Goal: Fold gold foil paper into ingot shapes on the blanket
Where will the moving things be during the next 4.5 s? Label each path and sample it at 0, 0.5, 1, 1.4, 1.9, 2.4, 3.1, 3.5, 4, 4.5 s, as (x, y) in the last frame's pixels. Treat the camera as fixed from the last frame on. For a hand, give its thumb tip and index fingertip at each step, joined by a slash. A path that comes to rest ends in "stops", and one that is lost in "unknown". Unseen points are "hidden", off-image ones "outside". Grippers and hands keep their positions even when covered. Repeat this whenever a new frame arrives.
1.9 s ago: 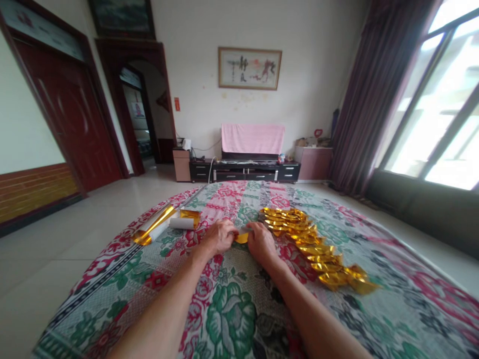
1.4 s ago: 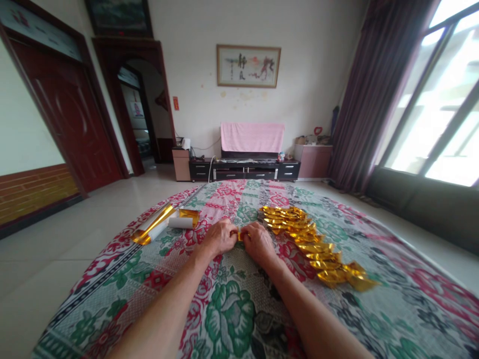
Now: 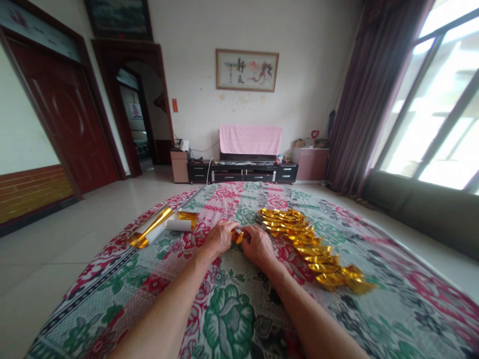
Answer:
left hand: (229, 233)/(241, 226) (232, 234)/(244, 228) (229, 233)/(241, 222) (232, 234)/(238, 238) (235, 235)/(239, 240) (235, 237)/(239, 238) (234, 241)/(238, 245) (236, 240)/(238, 243) (235, 241)/(238, 240) (237, 237)/(237, 241)
right hand: (247, 238)/(241, 232) (249, 235)/(242, 230) (249, 233)/(242, 223) (245, 234)/(237, 232) (242, 235)/(237, 238) (242, 237)/(240, 237) (243, 238)/(238, 242) stops

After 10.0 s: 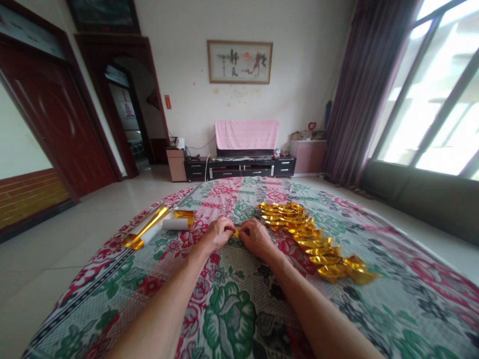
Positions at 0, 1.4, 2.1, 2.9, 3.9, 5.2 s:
left hand: (231, 232)/(236, 233) (233, 230)/(236, 232) (230, 231)/(237, 230) (231, 232)/(241, 225) stops
right hand: (243, 233)/(239, 236) (244, 234)/(239, 235) (244, 233)/(241, 235) (244, 233)/(237, 228) (245, 232)/(240, 235) (248, 228)/(242, 224)

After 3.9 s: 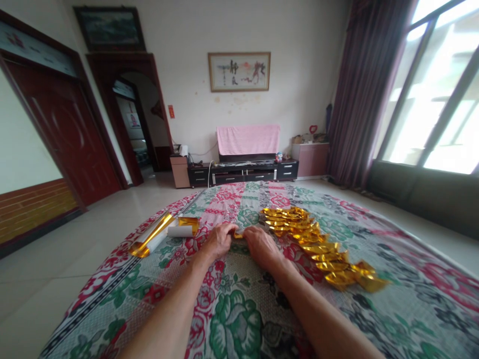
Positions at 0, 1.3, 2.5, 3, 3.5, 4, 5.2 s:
left hand: (228, 236)/(240, 228) (236, 232)/(242, 230) (237, 230)/(242, 234) stops
right hand: (248, 238)/(244, 241) (252, 234)/(246, 230) (251, 234)/(246, 236) (251, 231)/(245, 232) stops

